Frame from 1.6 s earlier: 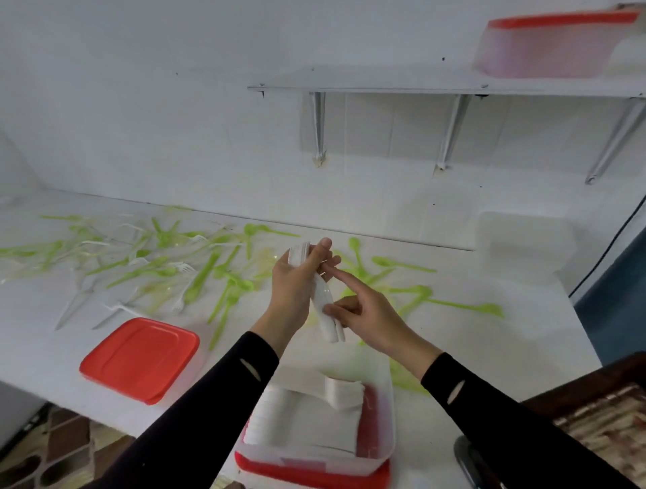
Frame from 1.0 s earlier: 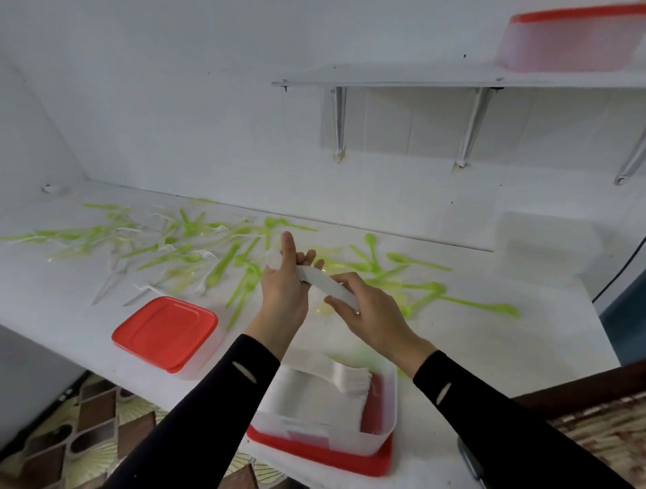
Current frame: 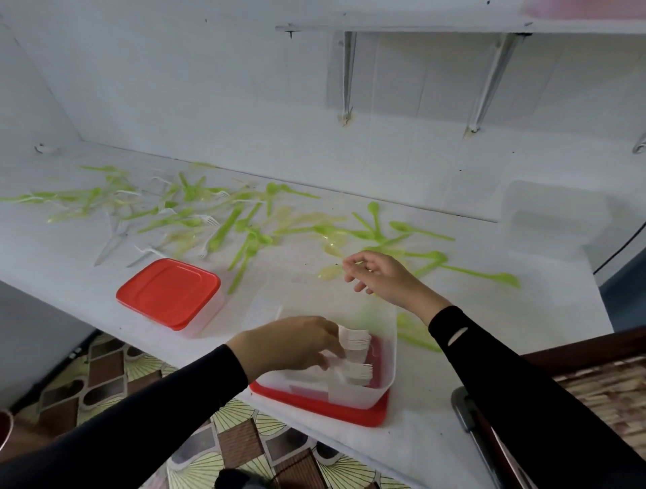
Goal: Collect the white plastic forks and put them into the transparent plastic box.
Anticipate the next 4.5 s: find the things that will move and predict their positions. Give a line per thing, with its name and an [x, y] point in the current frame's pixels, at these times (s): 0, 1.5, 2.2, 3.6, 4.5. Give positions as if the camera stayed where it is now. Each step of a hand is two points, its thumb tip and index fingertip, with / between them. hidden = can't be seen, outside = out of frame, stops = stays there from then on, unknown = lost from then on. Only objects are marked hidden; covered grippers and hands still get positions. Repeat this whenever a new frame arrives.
bunch of white plastic forks: hidden [136, 247] [150, 255] [151, 224] [142, 202]
small bunch of white plastic forks: hidden hidden [197, 227] [230, 170] [169, 196]
left hand: [332, 358]/[350, 346] [116, 243]/[116, 243] [160, 239]/[154, 235] [180, 219]/[162, 220] [155, 206]/[155, 208]
right hand: [344, 263]/[342, 266] [204, 239]/[186, 244] [203, 229]/[205, 234] [225, 171]/[228, 177] [165, 192]/[167, 193]

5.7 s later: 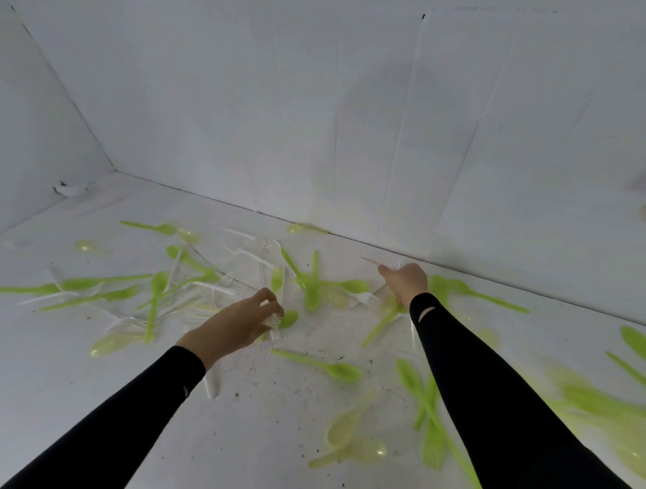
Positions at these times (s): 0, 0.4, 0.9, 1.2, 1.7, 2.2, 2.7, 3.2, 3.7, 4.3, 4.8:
bunch of white plastic forks: [268, 325] [306, 267] [337, 297] [314, 324] [399, 315] outside outside outside outside outside outside
small bunch of white plastic forks: [406, 292] [428, 264] [414, 313] [453, 329] [569, 375] outside outside outside outside outside outside
white plastic spoon: hidden hidden hidden [389, 338] [503, 330] outside outside outside outside hidden hidden
left hand: [267, 327]/[281, 314] [310, 269]/[316, 263] [348, 312]/[344, 297] [289, 338]/[323, 336] [395, 319]/[398, 303] outside outside outside outside outside outside
right hand: [382, 268]/[393, 283] [423, 228]/[431, 230] [417, 317]/[420, 307] [427, 343]/[433, 340] [534, 371]/[530, 376] outside outside outside outside outside outside

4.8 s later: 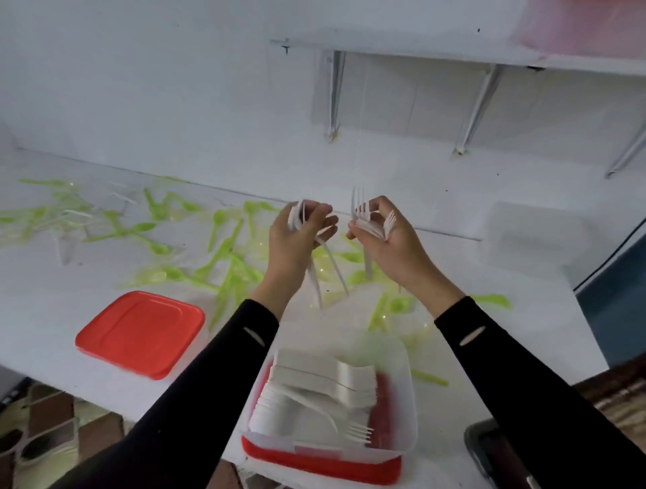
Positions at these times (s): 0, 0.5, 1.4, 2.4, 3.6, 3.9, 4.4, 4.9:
bunch of white plastic forks: [308, 252] [338, 276] [334, 281] [332, 275] [340, 284] [340, 283] [340, 282] [342, 279]
small bunch of white plastic forks: [367, 228] [373, 272] [362, 277] [381, 260] [366, 248] [356, 261] hidden hidden
left hand: [327, 208]/[322, 212] [355, 230]/[348, 257] [333, 222]/[346, 242] [332, 233]/[336, 243] [351, 241]/[352, 251] [352, 241]/[356, 255] [342, 229]/[344, 241] [346, 228]/[349, 243]
right hand: [351, 224]/[357, 220] [356, 261]/[362, 258] [339, 280]/[328, 261] [356, 253]/[354, 254] [367, 250]/[360, 248] [363, 265]/[357, 258] [337, 271]/[330, 250] [340, 276]/[332, 256]

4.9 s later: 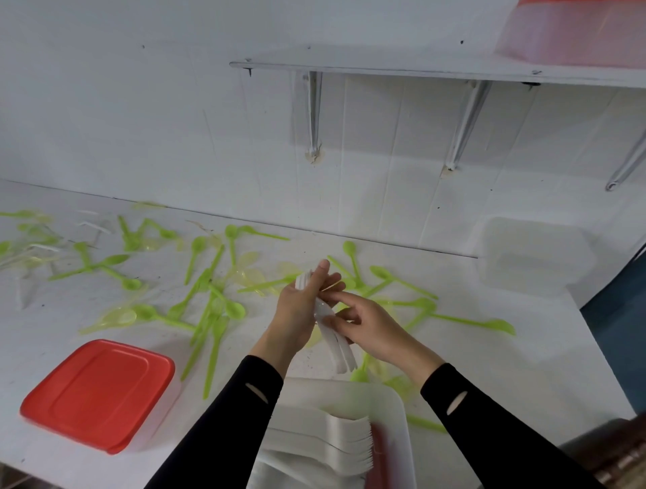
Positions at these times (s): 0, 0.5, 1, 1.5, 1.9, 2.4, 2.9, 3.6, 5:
bunch of white plastic forks: [327, 321] [315, 305] [324, 295] [308, 261] [294, 316] [270, 368] [258, 389] [268, 389] [273, 404]
white plastic fork: [285, 468] [285, 468] [285, 468] [285, 468] [285, 468] outside outside outside outside
left hand: [328, 263]/[333, 277] [288, 261]/[300, 277] [322, 271]/[318, 267] [309, 258]/[305, 255] [297, 315]/[302, 301] [269, 380]/[273, 355] [259, 402]/[264, 373] [269, 399]/[272, 372] [278, 416]/[281, 383]
right hand: [324, 317]/[314, 295] [325, 321]/[323, 287] [340, 310]/[345, 310] [344, 285]/[345, 299] [325, 331]/[326, 338] outside/[338, 471] [343, 471]/[340, 458] [334, 470]/[333, 460] [319, 455]/[319, 431]

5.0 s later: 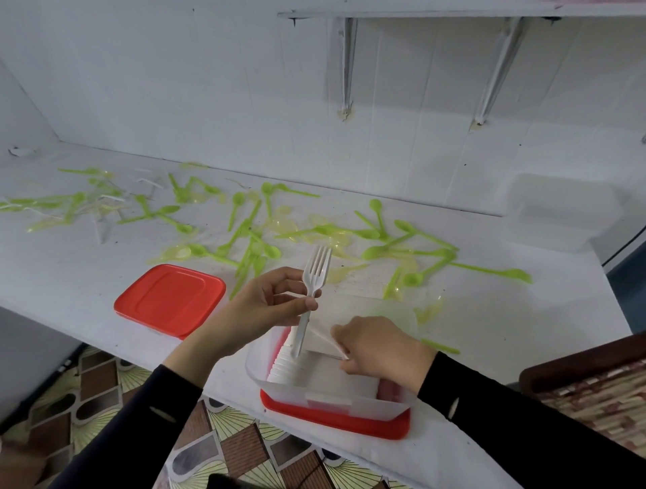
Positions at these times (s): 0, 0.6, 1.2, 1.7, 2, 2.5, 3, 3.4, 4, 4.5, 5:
bunch of white plastic forks: [309, 297] [310, 294] [315, 351] [340, 367] [351, 371] [349, 364] [349, 368] [341, 365] [336, 364] [336, 362] hidden
white plastic fork: [333, 343] [332, 353] [350, 326] [367, 301] [375, 298] hidden hidden hidden hidden hidden hidden
left hand: [313, 303]/[314, 286] [314, 301]/[314, 282] [319, 356]/[329, 340] [338, 369]/[352, 353] [350, 371]/[361, 352] [337, 364]/[340, 342] [339, 366]/[343, 343] [329, 357]/[338, 339] [318, 364]/[328, 342] [319, 352]/[315, 341] [167, 268]/[168, 273]
right hand: [343, 354]/[343, 339] [351, 358]/[355, 344] [369, 369]/[369, 362] [360, 308]/[358, 311] [359, 304]/[360, 310] [380, 323]/[373, 328] [373, 338]/[374, 338] [367, 389]/[354, 334] [369, 373]/[359, 329] [331, 336]/[335, 308] [197, 260]/[200, 264]

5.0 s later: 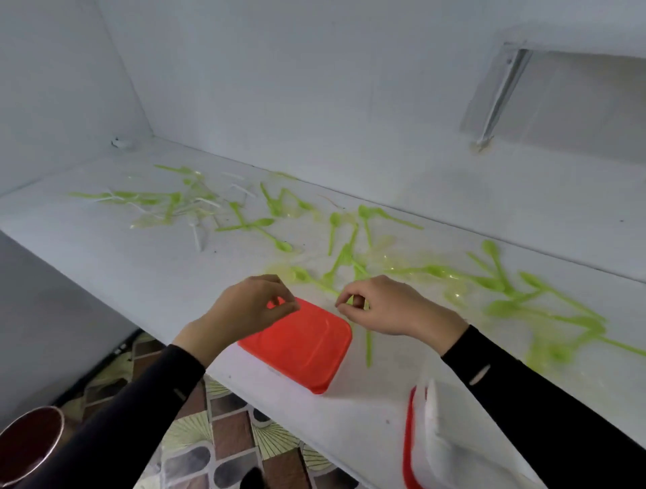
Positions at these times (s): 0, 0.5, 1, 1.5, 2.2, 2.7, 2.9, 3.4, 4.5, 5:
few white plastic forks: hidden hidden hidden hidden [105, 190] [141, 195] [149, 181] [239, 170] [202, 146] [167, 166]
few white plastic forks: [196, 234] [196, 234] [196, 234] [196, 234] [206, 236] [221, 233] [220, 220] [250, 196] [252, 182] [181, 177]
left hand: [301, 305]/[295, 308] [183, 264]/[182, 267] [167, 205]/[174, 208] [102, 184]/[105, 186] [128, 195]/[131, 196] [144, 203]/[154, 195] [153, 186]/[155, 182] [235, 174]/[243, 171] [208, 146]/[201, 151] [169, 137]/[173, 149]
right hand: [339, 303]/[336, 306] [230, 264]/[232, 269] [213, 229]/[215, 235] [182, 211]/[190, 202] [202, 215]/[202, 207] [210, 218]/[217, 206] [210, 218]/[215, 209] [242, 189]/[243, 189] [243, 179]/[247, 184] [169, 161]/[177, 174]

